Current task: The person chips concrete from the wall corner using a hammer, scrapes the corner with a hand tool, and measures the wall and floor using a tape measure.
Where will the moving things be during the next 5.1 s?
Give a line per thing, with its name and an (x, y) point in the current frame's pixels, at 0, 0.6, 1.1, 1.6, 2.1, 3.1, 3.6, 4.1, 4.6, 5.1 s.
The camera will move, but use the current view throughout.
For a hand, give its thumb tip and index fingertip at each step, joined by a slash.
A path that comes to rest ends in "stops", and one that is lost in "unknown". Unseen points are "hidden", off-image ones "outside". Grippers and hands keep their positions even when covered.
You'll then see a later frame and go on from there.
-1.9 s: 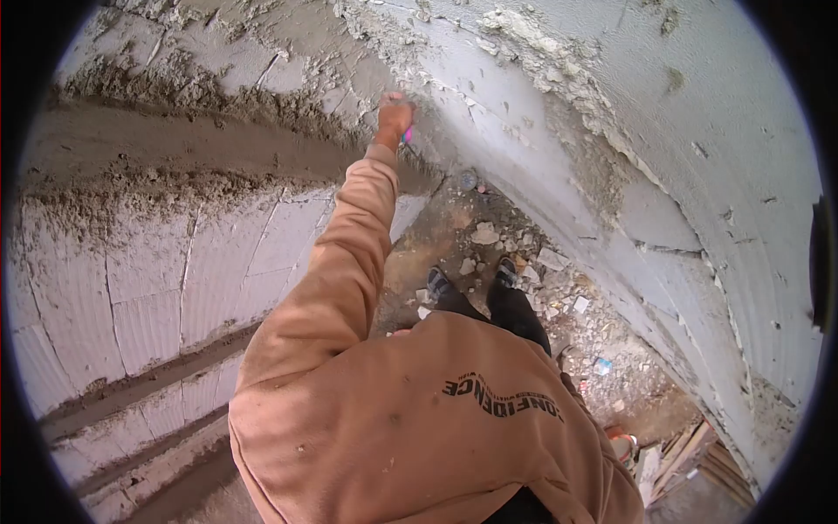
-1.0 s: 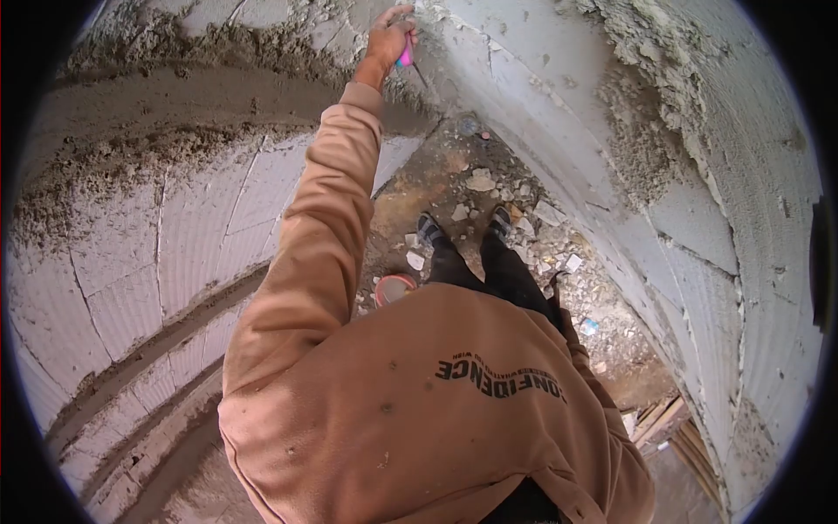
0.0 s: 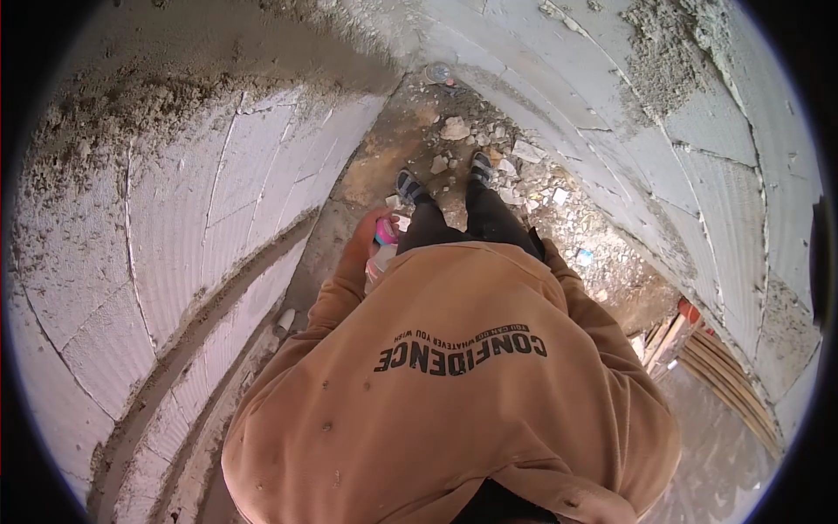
pink tape measure: (385, 232) (382, 278) (440, 324) (491, 357) (510, 383) (466, 407) (461, 405) (417, 405) (411, 349) (356, 231)
green-handled pliers: hidden hidden hidden hidden (401, 397) (398, 402) (396, 404) (392, 414) (421, 349) (409, 194)
slim metal hand tool: hidden (547, 190) (514, 200) (477, 212) (440, 224) hidden hidden hidden hidden hidden
left hand: (386, 209)/(393, 216) (383, 255)/(385, 260) (431, 304)/(432, 306) (472, 353)/(478, 350) (496, 386)/(500, 380) (466, 407)/(465, 401) (458, 406)/(457, 400) (413, 397)/(402, 385) (419, 337)/(420, 322) (368, 212)/(373, 201)
right hand: (533, 248)/(539, 254) (554, 222)/(555, 216) (552, 224)/(551, 226) (537, 218)/(532, 211) (434, 228)/(429, 227) (408, 354)/(409, 353) (408, 394)/(410, 393) (417, 388)/(418, 379) (430, 327)/(419, 314) (420, 219)/(423, 204)

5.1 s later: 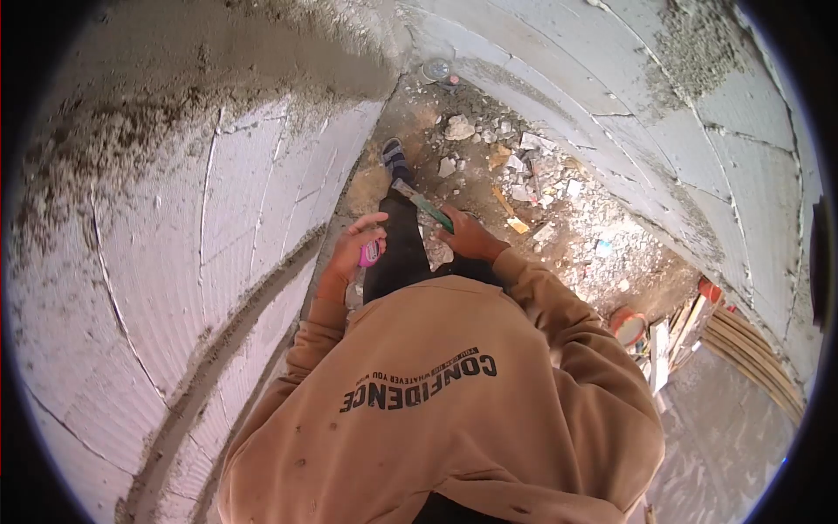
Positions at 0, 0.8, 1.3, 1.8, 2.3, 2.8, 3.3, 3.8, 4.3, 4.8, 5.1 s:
pink tape measure: (368, 253) (362, 197) (362, 195) (361, 195) (361, 194) (358, 192) (356, 191) (354, 189) (358, 181) (358, 177) (365, 179)
green-handled pliers: (426, 207) (407, 75) (411, 66) (413, 66) (414, 66) (412, 66) (414, 67) (415, 68) (416, 65) (410, 75) (404, 96)
left hand: (380, 231)/(384, 217) (367, 195)/(368, 193) (368, 195)/(369, 190) (367, 196)/(367, 191) (365, 196)/(366, 190) (363, 193)/(364, 188) (360, 192)/(361, 188) (360, 190)/(361, 186) (362, 182)/(364, 178) (363, 177)/(365, 173) (371, 177)/(372, 172)
right hand: (438, 231)/(440, 215) (398, 88)/(402, 84) (400, 79)/(400, 77) (406, 77)/(409, 75) (404, 76)/(407, 81) (402, 75)/(404, 82) (401, 79)/(407, 86) (409, 75)/(414, 77) (407, 73)/(411, 75) (405, 85)/(404, 92) (404, 118)/(406, 116)

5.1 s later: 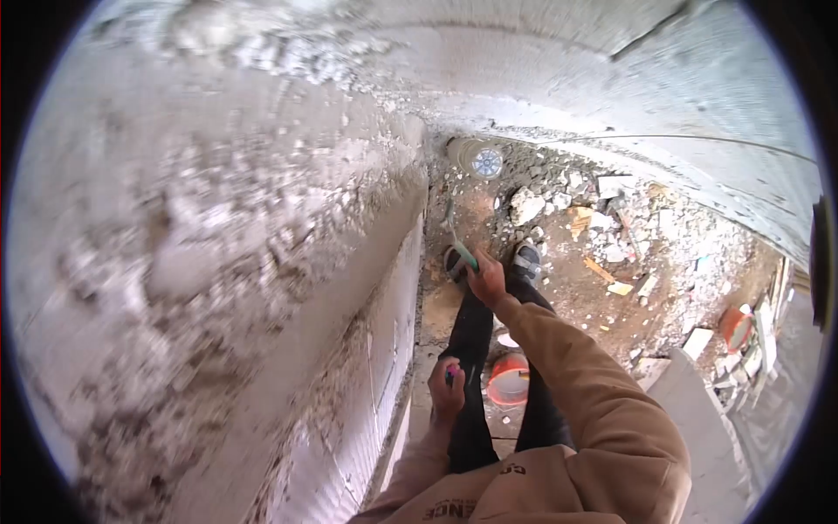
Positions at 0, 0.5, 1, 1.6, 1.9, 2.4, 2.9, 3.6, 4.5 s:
pink tape measure: (452, 375) (344, 396) (27, 259) hidden hidden (90, 405) (442, 463) hidden (502, 242)
green-handled pliers: (465, 254) hidden (723, 482) (677, 362) (671, 374) (674, 363) (669, 368) (667, 370) (588, 245)
left hand: (458, 370)/(456, 362) (391, 401)/(374, 354) unknown
right hand: (469, 262)/(471, 257) (650, 514)/(677, 515) (695, 450)/(702, 411) (659, 361)/(661, 348) (652, 376)/(653, 369) (656, 365)/(656, 360) (650, 371)/(651, 361) (648, 374)/(649, 362) (556, 245)/(559, 242)

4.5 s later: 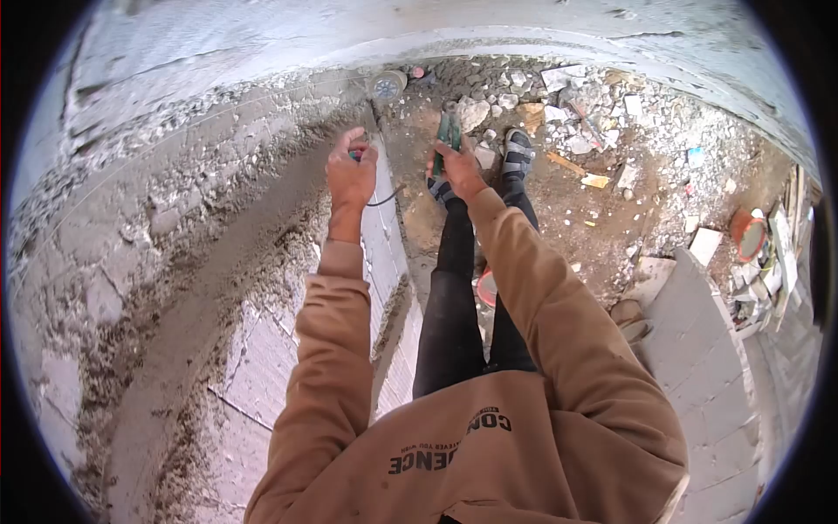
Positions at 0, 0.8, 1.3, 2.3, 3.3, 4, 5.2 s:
pink tape measure: (356, 153) (358, 199) (404, 187) (428, 139) stops
left hand: (370, 152)/(360, 135) (374, 191)/(370, 180) (397, 169)/(401, 168) (421, 125)/(429, 122) stops
right hand: (437, 142)/(445, 138) (422, 150)/(432, 142) (448, 153)/(451, 134) (418, 85)/(417, 66) (414, 82)/(413, 71) stops

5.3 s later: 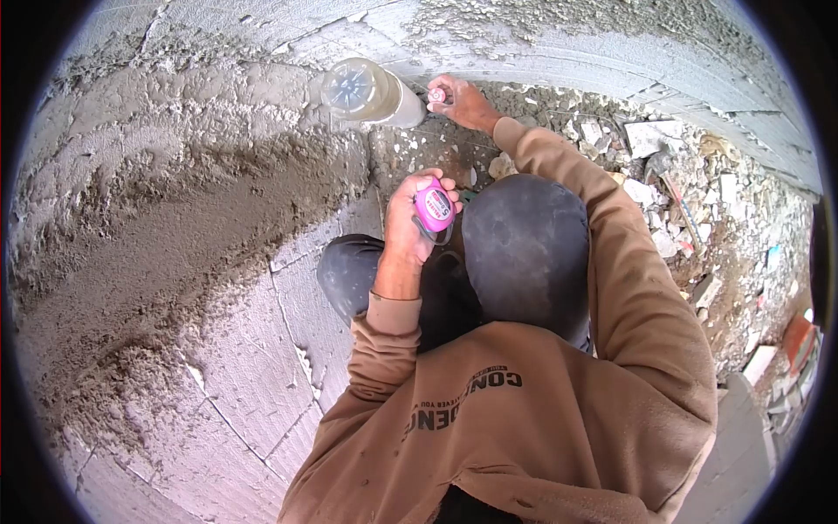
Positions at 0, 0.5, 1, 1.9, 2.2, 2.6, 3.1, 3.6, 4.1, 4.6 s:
pink tape measure: (433, 206) (441, 179) (467, 192) (455, 209) (451, 207) stops
left hand: (424, 178)/(440, 173) (456, 170)/(433, 157) (475, 182)/(467, 179) (449, 177)/(464, 195) (445, 176)/(460, 191) (440, 174)/(456, 188) stops
right hand: (430, 107)/(432, 90) (453, 136)/(463, 133) (463, 89)/(475, 110) (519, 124)/(515, 123) stops

